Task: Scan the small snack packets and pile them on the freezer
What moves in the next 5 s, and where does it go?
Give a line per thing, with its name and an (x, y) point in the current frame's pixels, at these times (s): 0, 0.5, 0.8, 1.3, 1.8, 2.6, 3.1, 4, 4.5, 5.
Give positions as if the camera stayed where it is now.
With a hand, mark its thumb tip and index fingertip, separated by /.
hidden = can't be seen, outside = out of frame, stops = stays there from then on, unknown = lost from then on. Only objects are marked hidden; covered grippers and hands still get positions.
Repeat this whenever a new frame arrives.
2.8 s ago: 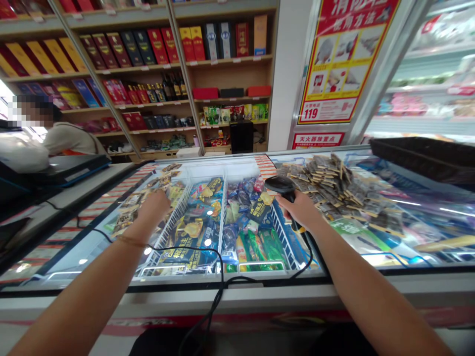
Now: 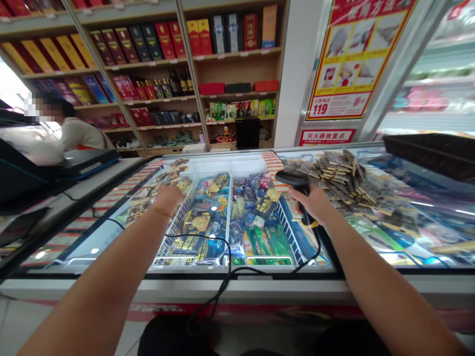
black corded barcode scanner: (298, 185) (296, 186) (297, 186) (294, 185) (292, 188) (324, 175) (342, 168) (310, 180) (308, 182) (304, 182)
small brown snack packet: hidden (193, 179) (214, 176) (251, 171) (255, 170) (270, 167) (302, 164) hidden hidden hidden
small brown snack packet: hidden hidden hidden hidden hidden hidden hidden (163, 181) (196, 162) (251, 172)
right hand: (287, 190)/(294, 198) (285, 191)/(293, 198) (286, 190)/(294, 199) (286, 192)/(293, 198) (284, 196)/(292, 204) (310, 178)/(315, 185) (327, 170)/(329, 178) (296, 184)/(301, 189) (294, 186)/(300, 190) unknown

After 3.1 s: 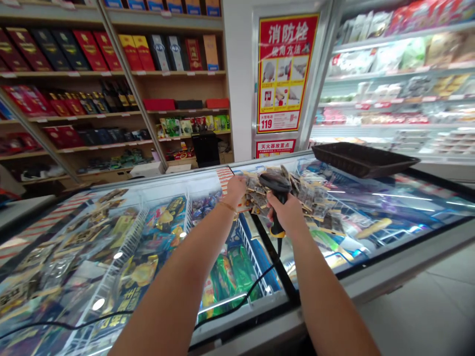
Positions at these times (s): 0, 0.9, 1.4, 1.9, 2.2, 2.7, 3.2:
black corded barcode scanner: (278, 189) (253, 206) (252, 208) (248, 209) (246, 209) (234, 218) (235, 217)
small brown snack packet: hidden (70, 236) (125, 200) (199, 200) stops
left hand: (245, 181)/(244, 181) (111, 224)/(94, 231) (128, 206)/(126, 209) (201, 203)/(191, 199) (199, 202)/(193, 205) (200, 201)/(200, 198) (202, 202)/(201, 198)
right hand: (266, 193)/(270, 200) (240, 212)/(248, 214) (239, 214)/(247, 215) unknown

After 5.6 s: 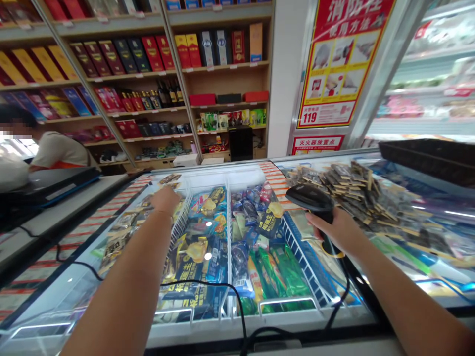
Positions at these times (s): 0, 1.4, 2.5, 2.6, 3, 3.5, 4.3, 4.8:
black corded barcode scanner: (315, 205) (311, 208) (299, 213) (300, 213) (306, 209) (368, 185) (342, 192) (325, 198)
small brown snack packet: hidden (244, 196) (245, 189) (245, 189) (245, 189) (301, 168) hidden hidden
left hand: (181, 198)/(175, 195) (246, 195)/(245, 195) (243, 195)/(243, 192) (244, 195)/(243, 191) (248, 199)/(245, 191) (296, 163)/(294, 159) (241, 187)/(236, 180) unknown
right hand: (305, 215)/(313, 227) (304, 218)/(312, 223) (296, 228)/(306, 234) (297, 228)/(306, 234) (300, 221)/(308, 225) (353, 186)/(352, 192) (328, 196)/(331, 203) (313, 204)/(315, 207)

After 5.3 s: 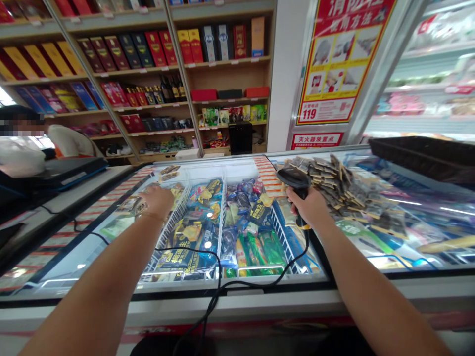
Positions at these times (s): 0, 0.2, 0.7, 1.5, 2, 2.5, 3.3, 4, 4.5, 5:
black corded barcode scanner: (296, 185) (294, 185) (290, 186) (286, 189) (276, 194) (275, 197) (373, 171) (288, 173) (279, 183) (278, 183)
small brown snack packet: (141, 204) (190, 178) (238, 187) (233, 184) (237, 178) (238, 178) (297, 158) hidden hidden hidden
small brown snack packet: hidden (145, 208) (145, 208) (145, 208) (145, 208) (145, 208) (145, 208) (145, 208) (141, 207) (228, 187)
left hand: (169, 193)/(171, 196) (186, 176)/(189, 179) (230, 178)/(235, 184) (228, 180)/(232, 180) (236, 179)/(233, 178) (237, 179)/(233, 178) (296, 155)/(290, 153) (201, 188)/(193, 182) (172, 205)/(169, 204) (229, 180)/(229, 183)
right hand: (286, 190)/(291, 196) (284, 192)/(289, 197) (282, 195)/(288, 199) (278, 198)/(286, 203) (272, 206)/(280, 209) (271, 208)/(280, 211) (354, 170)/(357, 179) (276, 177)/(281, 182) (270, 190)/(274, 195) (270, 191)/(275, 195)

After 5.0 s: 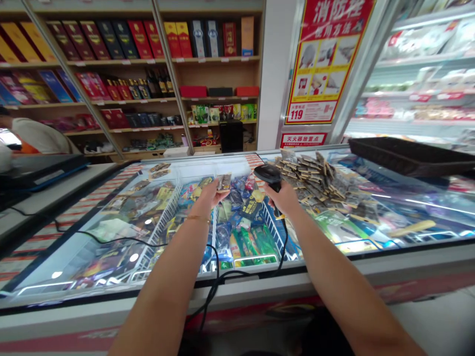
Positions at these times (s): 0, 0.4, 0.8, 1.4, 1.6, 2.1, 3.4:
black corded barcode scanner: (270, 178) (268, 179) (268, 179) (267, 179) (266, 179) (254, 190) (359, 172)
small brown snack packet: (223, 183) (233, 187) (232, 186) (220, 183) (226, 185) (217, 178) (293, 144)
left hand: (223, 177)/(222, 180) (235, 195)/(231, 187) (230, 194)/(230, 190) (225, 184)/(224, 183) (227, 191)/(226, 186) (224, 182)/(222, 179) (288, 146)/(282, 146)
right hand: (263, 186)/(268, 190) (261, 187)/(267, 190) (261, 187)/(267, 192) (260, 188)/(266, 192) (260, 188)/(266, 192) (252, 203)/(257, 203) (344, 173)/(349, 179)

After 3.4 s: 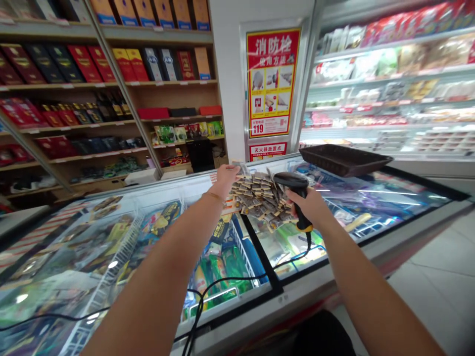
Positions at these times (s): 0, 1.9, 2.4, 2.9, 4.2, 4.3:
black corded barcode scanner: (295, 190) (217, 213) (209, 221) (210, 221) (279, 195) (261, 193)
small brown snack packet: hidden (183, 202) (181, 204) (183, 205) (239, 176) (239, 176)
left hand: (240, 168)/(234, 168) (185, 208)/(179, 207) (182, 212)/(178, 211) (184, 210)/(178, 211) (231, 170)/(230, 169) (211, 179)/(211, 176)
right hand: (284, 192)/(290, 197) (215, 224)/(221, 225) (209, 234)/(214, 234) (210, 234)/(215, 234) (267, 199)/(274, 201) (250, 197)/(257, 200)

